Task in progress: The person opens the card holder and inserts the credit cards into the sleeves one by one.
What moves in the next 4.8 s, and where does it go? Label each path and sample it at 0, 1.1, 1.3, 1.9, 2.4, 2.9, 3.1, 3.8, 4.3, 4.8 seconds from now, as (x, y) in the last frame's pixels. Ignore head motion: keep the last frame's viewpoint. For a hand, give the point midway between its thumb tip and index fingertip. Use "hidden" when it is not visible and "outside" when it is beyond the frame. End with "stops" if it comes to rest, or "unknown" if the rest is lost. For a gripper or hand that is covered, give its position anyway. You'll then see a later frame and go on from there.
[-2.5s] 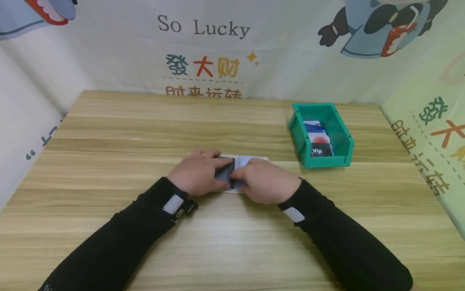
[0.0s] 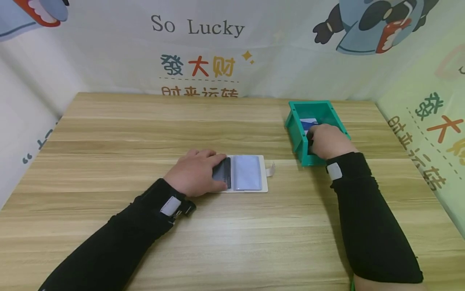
black VIP card: (311, 145) (317, 145) (317, 143) (319, 123) (302, 111) (262, 126) (250, 137) (232, 149) (225, 150) (217, 154)
right hand: (301, 142) (302, 136) (302, 134) (312, 115) (302, 106) (262, 122) (249, 130) (234, 144) (238, 155) (243, 178)

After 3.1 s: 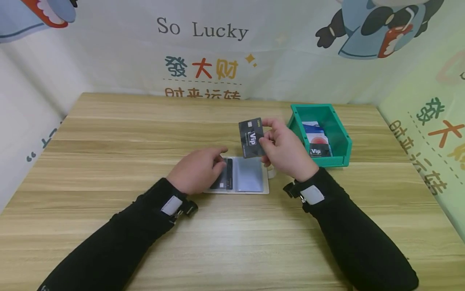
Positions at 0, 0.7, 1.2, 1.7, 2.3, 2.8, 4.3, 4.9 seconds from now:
black VIP card: (252, 138) (235, 150) (227, 151) (219, 155) (225, 165) (225, 165) stops
left hand: (222, 156) (226, 147) (218, 145) (210, 146) (216, 158) (218, 162) (219, 155) (220, 156)
right hand: (252, 132) (236, 145) (240, 156) (245, 179) stops

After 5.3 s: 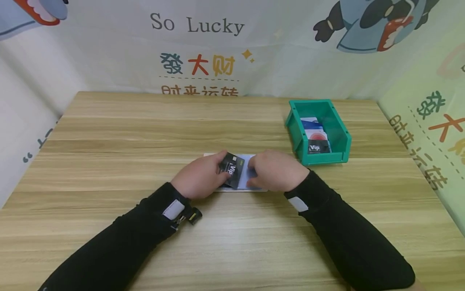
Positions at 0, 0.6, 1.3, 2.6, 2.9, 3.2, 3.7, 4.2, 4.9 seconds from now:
black VIP card: (231, 171) (234, 168) (235, 168) (244, 172) (247, 172) (247, 172) (248, 172) (247, 171) hidden
left hand: (224, 161) (227, 167) (228, 171) (231, 175) (234, 175) (233, 167) (235, 170) (236, 171) (237, 158)
right hand: (244, 178) (244, 177) (244, 171) (241, 171) (241, 170) (242, 169) (242, 166) (248, 153) (237, 154)

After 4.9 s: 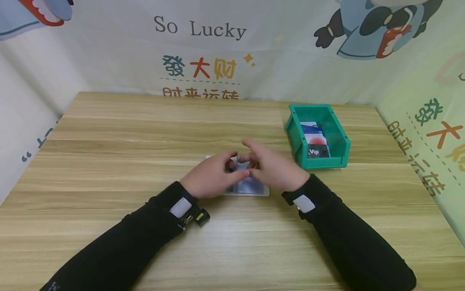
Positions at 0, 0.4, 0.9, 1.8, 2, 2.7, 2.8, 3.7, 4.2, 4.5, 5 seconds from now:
black VIP card: (318, 150) (318, 150) (318, 150) (318, 150) (316, 149) (311, 146) (311, 145) (312, 149) (322, 126) (298, 134) (267, 150)
left hand: (237, 161) (227, 155) (220, 153) (215, 166) stops
right hand: (238, 156) (234, 168) (233, 173) (248, 164) (278, 146) (301, 148) (303, 148) (300, 144) (313, 119) (281, 135) (255, 155)

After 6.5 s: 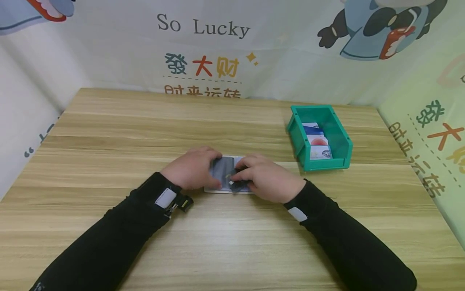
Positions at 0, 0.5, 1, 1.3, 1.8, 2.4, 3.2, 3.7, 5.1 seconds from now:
black VIP card: (239, 179) (236, 175) (232, 176) (236, 175) (230, 175) (225, 175) (221, 172) (221, 171) hidden
left hand: (218, 169) (218, 169) (218, 169) (218, 169) (219, 170) (220, 171) (216, 159) (222, 152) (234, 169)
right hand: (234, 180) (235, 182) (232, 191) (233, 181) (229, 180) (223, 180) (249, 179) (243, 181) (247, 178)

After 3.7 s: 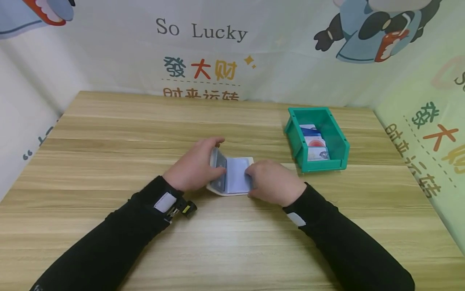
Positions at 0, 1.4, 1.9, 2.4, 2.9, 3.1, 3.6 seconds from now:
left hand: (221, 154) (232, 171) stops
right hand: (241, 183) (246, 179) (251, 172) (240, 171) (234, 170) stops

